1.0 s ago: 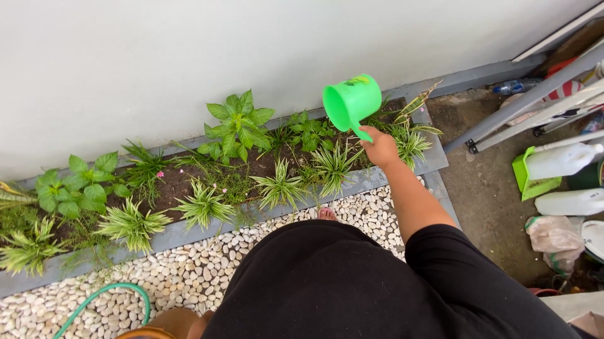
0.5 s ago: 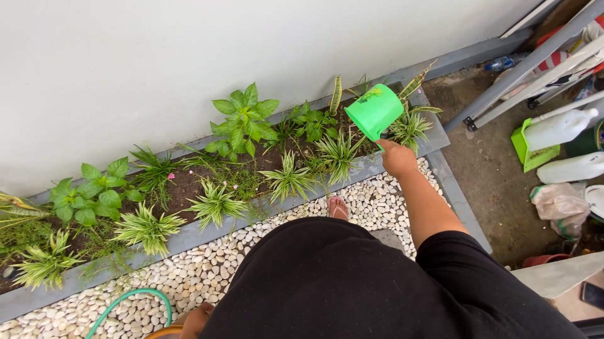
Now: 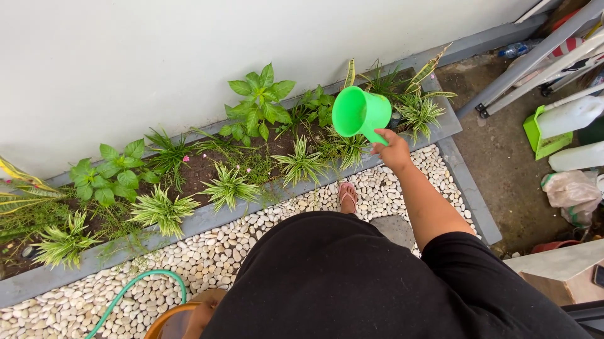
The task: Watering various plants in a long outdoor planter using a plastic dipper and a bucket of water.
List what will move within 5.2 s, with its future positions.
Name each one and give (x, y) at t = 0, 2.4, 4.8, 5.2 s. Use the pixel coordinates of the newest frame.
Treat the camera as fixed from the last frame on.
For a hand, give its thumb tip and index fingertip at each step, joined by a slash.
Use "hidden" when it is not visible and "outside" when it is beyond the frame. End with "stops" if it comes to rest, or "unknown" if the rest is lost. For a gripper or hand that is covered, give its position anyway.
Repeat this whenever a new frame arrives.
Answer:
green plastic dipper: (361, 113) (267, 57) outside (199, 224)
left hand: (222, 304)/(221, 308) (308, 335)/(307, 330) unknown
right hand: (375, 144)/(375, 131) (305, 87)/(294, 75) (198, 328)/(194, 323) (226, 239)/(229, 216)

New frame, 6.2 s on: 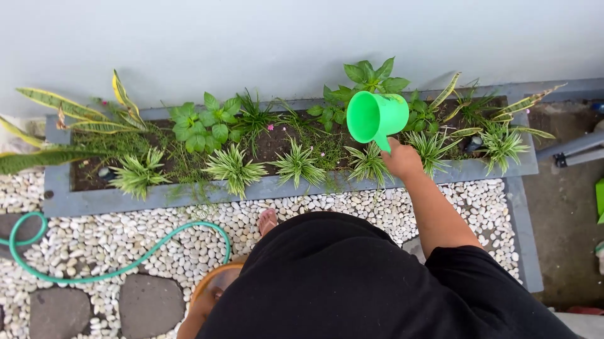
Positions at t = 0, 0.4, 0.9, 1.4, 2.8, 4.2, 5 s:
green plastic dipper: (377, 117) (384, 113) (376, 114) (344, 125) (323, 67) (257, 62) (223, 101)
left hand: (222, 294)/(221, 290) (203, 277)/(203, 274) (187, 251)/(189, 252) (185, 253)/(185, 253) (190, 278)/(192, 280) (192, 293)/(194, 292) (197, 295)/(200, 293)
right hand: (384, 152)/(392, 140) (383, 150)/(394, 139) (379, 154)/(391, 144) (360, 164)/(365, 150) (332, 96)/(348, 85) (277, 94)/(288, 79) (256, 130)/(254, 113)

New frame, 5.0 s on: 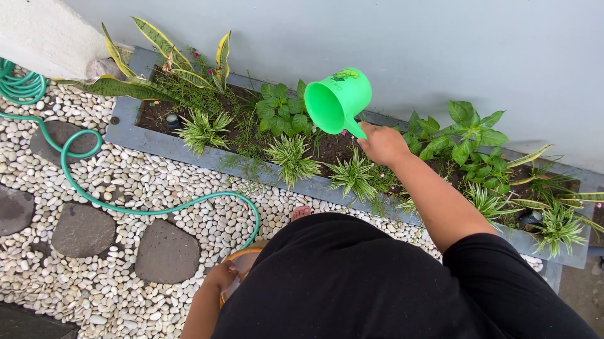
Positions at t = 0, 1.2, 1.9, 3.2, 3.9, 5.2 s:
green plastic dipper: (338, 101) (313, 60) (261, 74) (198, 118) (181, 52) (156, 40)
left hand: (235, 270)/(237, 267) (228, 279)/(232, 277) (233, 287)/(236, 286) (222, 150)/(223, 146) (197, 99)/(184, 79) (164, 86)/(149, 66)
right hand: (359, 140)/(361, 122) (333, 96)/(342, 79) (290, 109)/(287, 88) (286, 174)/(282, 164) (382, 211)/(381, 200) (391, 219)/(394, 213)

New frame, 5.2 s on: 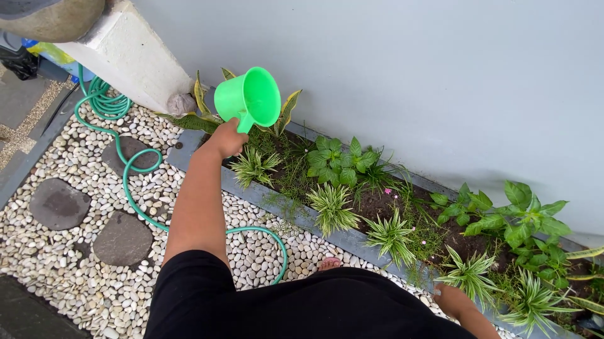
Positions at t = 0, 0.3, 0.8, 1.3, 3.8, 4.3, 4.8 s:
green plastic dipper: (247, 99) (211, 117) (198, 106) (188, 80) (143, 76) (163, 66) (181, 61)
left hand: (245, 136)/(235, 117) (215, 152)/(208, 138) (202, 142)/(193, 131) (200, 119)/(196, 114) (162, 109)/(151, 107) (186, 106)/(175, 102) (194, 92)/(191, 92)
right hand: (432, 295)/(435, 288) (434, 290)/(437, 283) (436, 281)/(438, 276) (446, 291)/(448, 284) unknown

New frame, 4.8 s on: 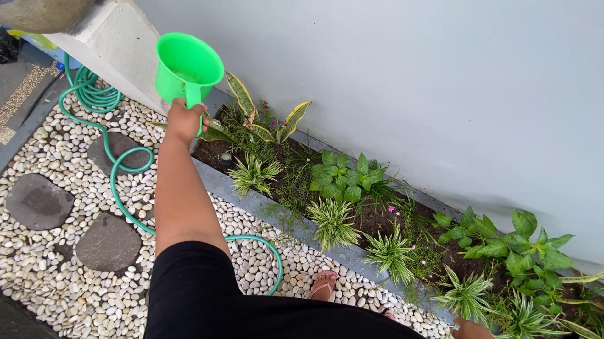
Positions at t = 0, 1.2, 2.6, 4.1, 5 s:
green plastic dipper: (188, 71) (205, 149) (259, 174) (296, 130) (380, 164)
left hand: (201, 105)/(197, 104) (215, 183)/(208, 180) (258, 213)/(250, 196) (285, 173)/(283, 165) (395, 218)/(394, 216)
right hand: (446, 331)/(451, 324) (463, 305)/(465, 297) (458, 322)/(461, 314) outside/(456, 338) (384, 213)/(379, 207)

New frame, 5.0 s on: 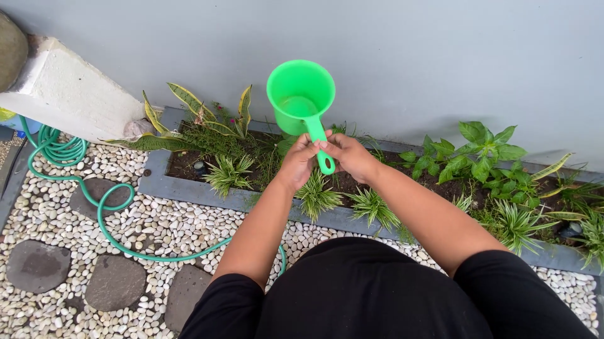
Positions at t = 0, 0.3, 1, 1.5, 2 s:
green plastic dipper: (300, 99) (290, 110) (334, 85) (334, 76) (334, 80)
left hand: (324, 138)/(324, 138) (323, 149)/(326, 147) (253, 303)/(255, 297) (257, 289)/(257, 284) (255, 286)/(254, 281)
right hand: (320, 142)/(321, 143) (322, 140)/(322, 139) (348, 128)/(356, 117) (348, 121)/(358, 113) (351, 124)/(360, 117)

